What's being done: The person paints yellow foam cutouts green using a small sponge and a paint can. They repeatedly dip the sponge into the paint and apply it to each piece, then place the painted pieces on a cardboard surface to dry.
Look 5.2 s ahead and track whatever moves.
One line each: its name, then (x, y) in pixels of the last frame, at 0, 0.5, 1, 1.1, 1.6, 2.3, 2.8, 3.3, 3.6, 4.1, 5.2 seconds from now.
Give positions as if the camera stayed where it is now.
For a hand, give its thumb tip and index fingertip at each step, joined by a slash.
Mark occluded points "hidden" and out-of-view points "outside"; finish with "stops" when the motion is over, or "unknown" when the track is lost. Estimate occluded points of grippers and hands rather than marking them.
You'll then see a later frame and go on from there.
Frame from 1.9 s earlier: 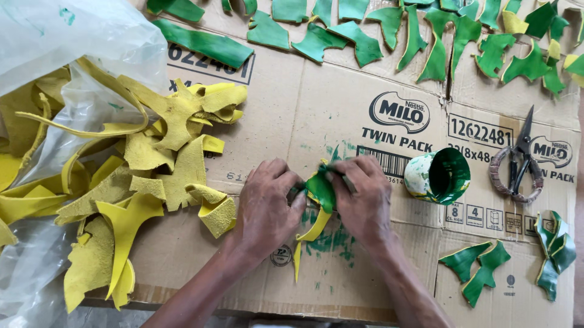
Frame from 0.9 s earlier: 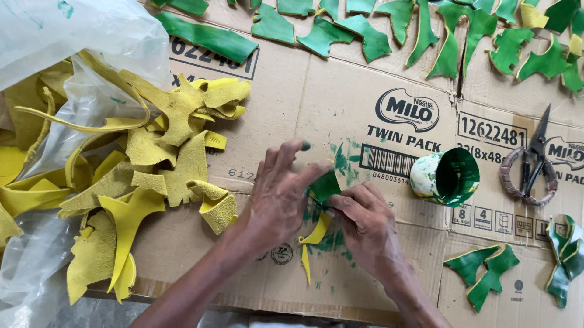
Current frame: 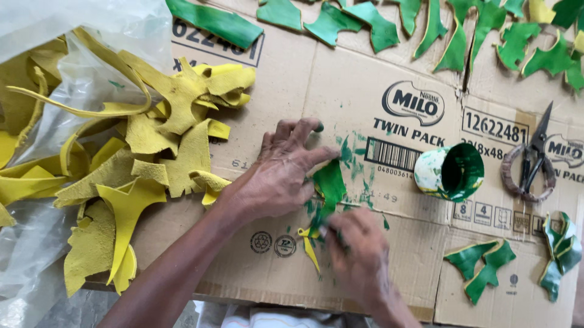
foam cutout with a long thin tail: (328, 190) (329, 189) (329, 191) (329, 189) (328, 188) (329, 187) (331, 187) (332, 182) (331, 175) (331, 176) (335, 149)
small green-stained sponge: (325, 230) (342, 223) (345, 181) (341, 165) (355, 206) (349, 189) (322, 232) (315, 230) (310, 256) (322, 237) (403, 249)
left hand: (306, 189)/(336, 155) (306, 189)/(335, 151) (302, 187)/(329, 141) (311, 186)/(325, 131) (304, 185)/(315, 137) (306, 186)/(309, 134) (306, 188)/(315, 138) (311, 182)/(305, 164) (309, 173)/(304, 162) (305, 165)/(313, 161) (330, 132)/(324, 130)
right hand: (328, 231)/(330, 220) (344, 230)/(351, 223) (355, 185)/(353, 174) (349, 170)/(345, 158) (359, 212)/(357, 203) (361, 194)/(359, 184) (334, 239)/(324, 229) (316, 235)/(319, 223) (318, 260)/(320, 251) (323, 246)/(332, 237) (397, 252)/(424, 243)

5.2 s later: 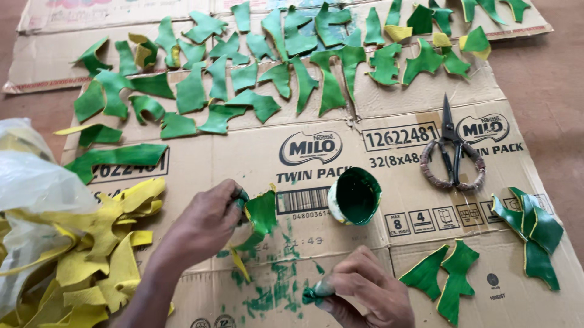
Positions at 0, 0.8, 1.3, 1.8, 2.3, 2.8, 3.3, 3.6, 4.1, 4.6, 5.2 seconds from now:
foam cutout with a long thin tail: (260, 217) (397, 127) (381, 109) (384, 106) (377, 95) stops
short curled foam cutout: (146, 299) (146, 299) (146, 299) (146, 299) (146, 299) (146, 299) (146, 299) (143, 297) (207, 269) (240, 264) (239, 216)
small green-stained sponge: (312, 295) (404, 254) (370, 272) (392, 241) (390, 232) (344, 256) (244, 292) (236, 291) (274, 262) (287, 260) (295, 263)
left hand: (237, 208)/(235, 208) (389, 102)/(394, 102) (387, 85)/(401, 88) (364, 97)/(382, 93) (366, 98)/(377, 93) (290, 212)/(293, 189) (140, 306)/(119, 277) (153, 300)/(139, 292) (219, 291)/(209, 287) (239, 311)/(244, 280) (273, 265)/(250, 219)
right hand: (314, 300)/(324, 283) (413, 258)/(418, 246) (387, 257)/(403, 252) (400, 238)/(403, 226) (390, 238)/(400, 218) (348, 255)/(353, 244) (253, 295)/(245, 278) (244, 294)/(238, 277) (280, 266)/(281, 251) (293, 266)/(294, 249) (301, 269)/(302, 254)

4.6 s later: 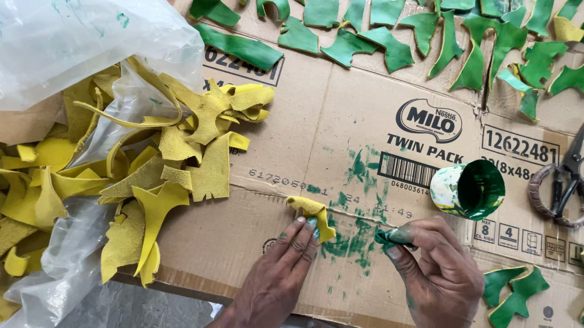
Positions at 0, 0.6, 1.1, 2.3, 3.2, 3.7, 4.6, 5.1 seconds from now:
short curled foam cutout: (313, 216) (330, 168) hidden (336, 200) (346, 187) (347, 184) (339, 185) (341, 187)
small green-stained sponge: (384, 237) (391, 243) (413, 227) (384, 196) (386, 198) (385, 200) (394, 205) (374, 162)
left hand: (299, 259)/(313, 233) (347, 230)/(341, 177) (383, 167)/(369, 117) (365, 137)/(344, 93) (330, 173)/(323, 180) (338, 159)/(344, 151) (323, 212)/(338, 170) (319, 257)/(341, 227)
right hand: (389, 246)/(399, 230) (395, 251)/(405, 238) (418, 236)/(422, 220) (388, 202)/(391, 193) (390, 204)/(391, 193) (390, 207)/(391, 195) (400, 212)/(399, 200) (378, 167)/(378, 158)

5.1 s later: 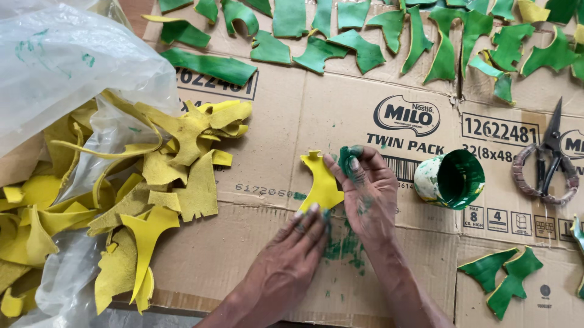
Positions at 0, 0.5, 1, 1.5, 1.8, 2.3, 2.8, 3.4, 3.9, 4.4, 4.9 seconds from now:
short curled foam cutout: (321, 186) (319, 185) (321, 181) (329, 170) (317, 172) (317, 175) (327, 180) (327, 180) (320, 182) (317, 184) (318, 179)
small green-stained sponge: (349, 159) (351, 156) (348, 154) (358, 159) (468, 175) (455, 171) (515, 154) (463, 172) (359, 177) (322, 165) (315, 160)
left hand: (308, 256)/(326, 225) (293, 210)/(295, 180) (328, 264)/(315, 213) (320, 212)/(334, 175) (312, 210)/(330, 168) (312, 206)/(327, 172) (328, 208)/(319, 150) (328, 208)/(318, 151) (322, 206)/(304, 150) (315, 204)/(299, 155) (301, 215)/(309, 187)
right hand: (352, 163)/(352, 155) (355, 161)/(357, 152) (355, 161)/(355, 150) (361, 162)/(361, 154) (477, 188)/(484, 173) (464, 172)/(454, 165) (523, 168)/(533, 148) (470, 174)/(469, 164) (367, 189)/(366, 178) (331, 171)/(329, 159) (321, 161)/(318, 153)

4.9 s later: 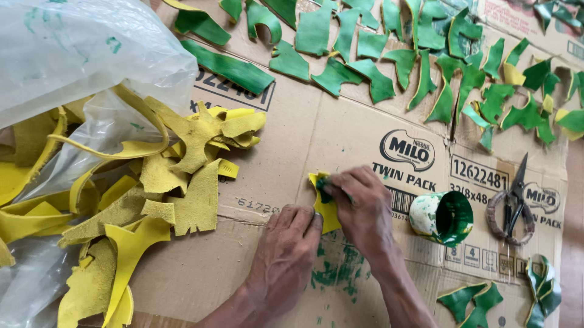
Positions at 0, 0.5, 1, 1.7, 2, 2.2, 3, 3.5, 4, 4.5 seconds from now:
short curled foam cutout: (326, 205) (326, 210) (325, 206) (328, 214) (325, 213) (325, 215) (325, 228) (328, 222) (332, 221) (333, 227)
small green-stained sponge: (324, 185) (313, 184) (320, 172) (320, 185) (318, 190) (324, 202) (326, 208) (329, 214) (335, 207) (327, 246)
left hand: (305, 242)/(315, 213) (305, 250)/(315, 218) (304, 244)/(317, 216) (304, 246)/(315, 217) (304, 249)/(316, 215) (305, 248)/(314, 219) (312, 219)/(329, 196) (316, 202)/(326, 196) (314, 210)/(324, 197) (314, 209)/(318, 199)
right hand: (330, 186)/(329, 178) (320, 189)/(318, 180) (327, 174)/(328, 170) (330, 189)/(324, 179) (340, 191)/(324, 188) (340, 210)/(330, 202) (333, 220)/(326, 206) (336, 229)/(330, 216) (343, 218)/(342, 205) (338, 254)/(332, 241)

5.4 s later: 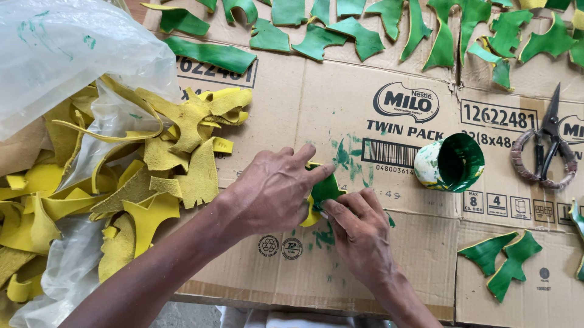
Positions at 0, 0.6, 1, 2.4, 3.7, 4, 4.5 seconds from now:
short curled foam cutout: (324, 191) (312, 198) (317, 195) (311, 196) (314, 208) (313, 203) (315, 202)
small green-stained sponge: (320, 207) (316, 190) (301, 219) (318, 206) (299, 224) (298, 226) (305, 233)
left hand: (294, 205)/(327, 165) (278, 222)/(322, 161) (284, 212)/(322, 159) (284, 206)/(312, 153) (290, 216)/(339, 196) (293, 211)/(336, 193) (298, 199)/(335, 183)
right hand: (333, 216)/(325, 201) (322, 199)/(317, 188) (321, 234)/(306, 214) (320, 208)/(318, 199) (314, 229)/(302, 218) (318, 234)/(301, 220) (323, 241)/(307, 233)

